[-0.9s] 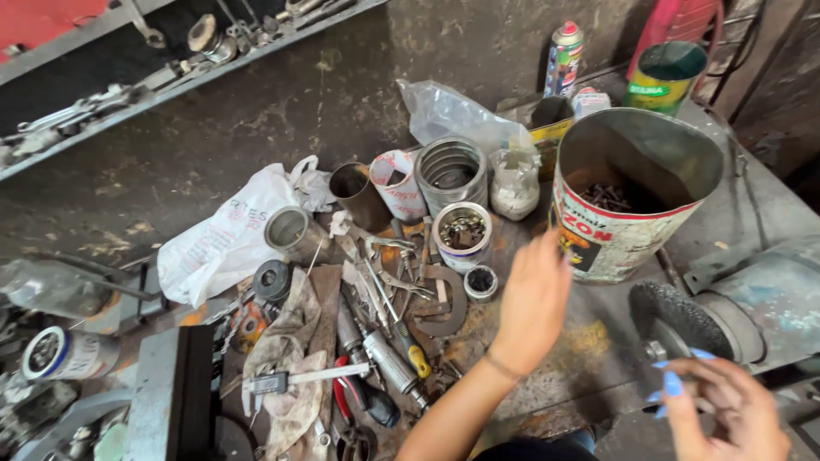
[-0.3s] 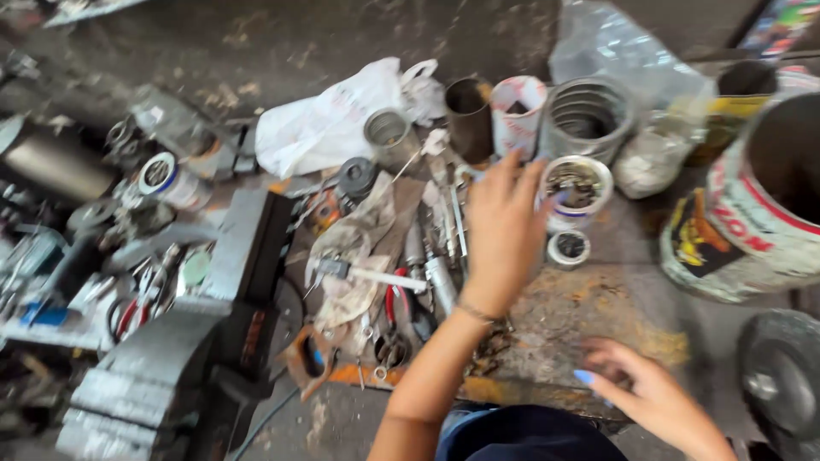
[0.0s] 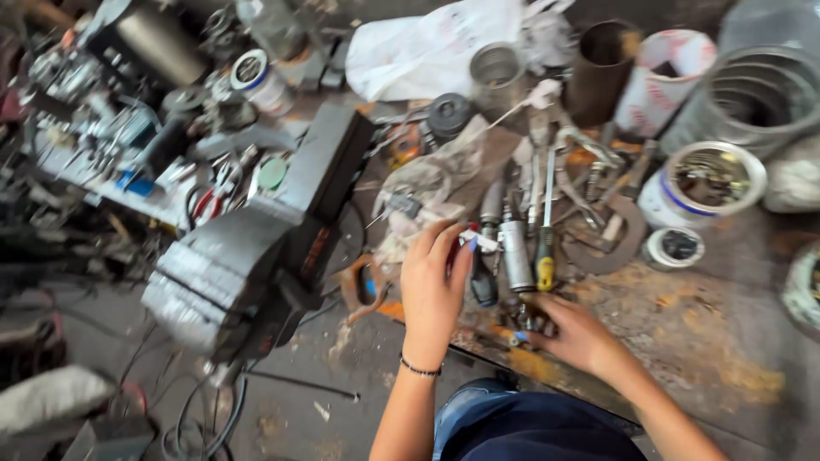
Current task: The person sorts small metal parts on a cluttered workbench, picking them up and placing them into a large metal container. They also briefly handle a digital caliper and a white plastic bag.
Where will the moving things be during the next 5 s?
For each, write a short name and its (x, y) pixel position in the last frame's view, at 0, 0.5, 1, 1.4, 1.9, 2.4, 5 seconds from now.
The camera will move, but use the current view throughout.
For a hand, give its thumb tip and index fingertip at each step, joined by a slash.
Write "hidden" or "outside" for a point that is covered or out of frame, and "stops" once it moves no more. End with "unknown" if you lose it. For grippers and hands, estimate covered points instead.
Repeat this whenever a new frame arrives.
small round black container of metal bits: (479, 297) (522, 297) (571, 297) (703, 366) hidden hidden hidden
left hand: (470, 244)/(466, 227) (388, 280)/(393, 263) (426, 261)/(417, 230) (447, 261)/(445, 231) (426, 304)/(421, 277) (437, 393)/(417, 344) (283, 87)/(251, 56)
right hand: (525, 336)/(520, 298) (438, 326)/(420, 292) (567, 321)/(581, 276) (668, 379)/(716, 350) (479, 297)/(481, 264) (434, 300)/(441, 267) unknown

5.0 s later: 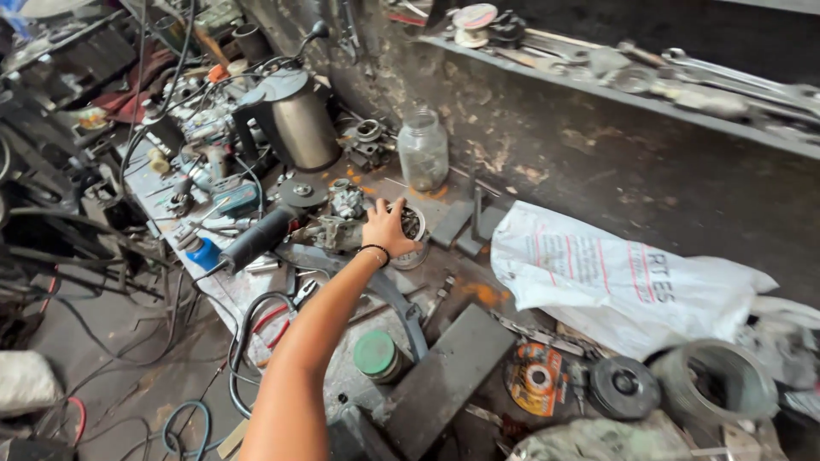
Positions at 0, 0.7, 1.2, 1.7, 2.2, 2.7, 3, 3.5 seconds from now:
white tub with blue band, filled with metal parts: (407, 237) (593, 390) outside outside outside stops
left hand: (425, 252)/(403, 204) outside/(656, 343) outside outside outside outside outside outside

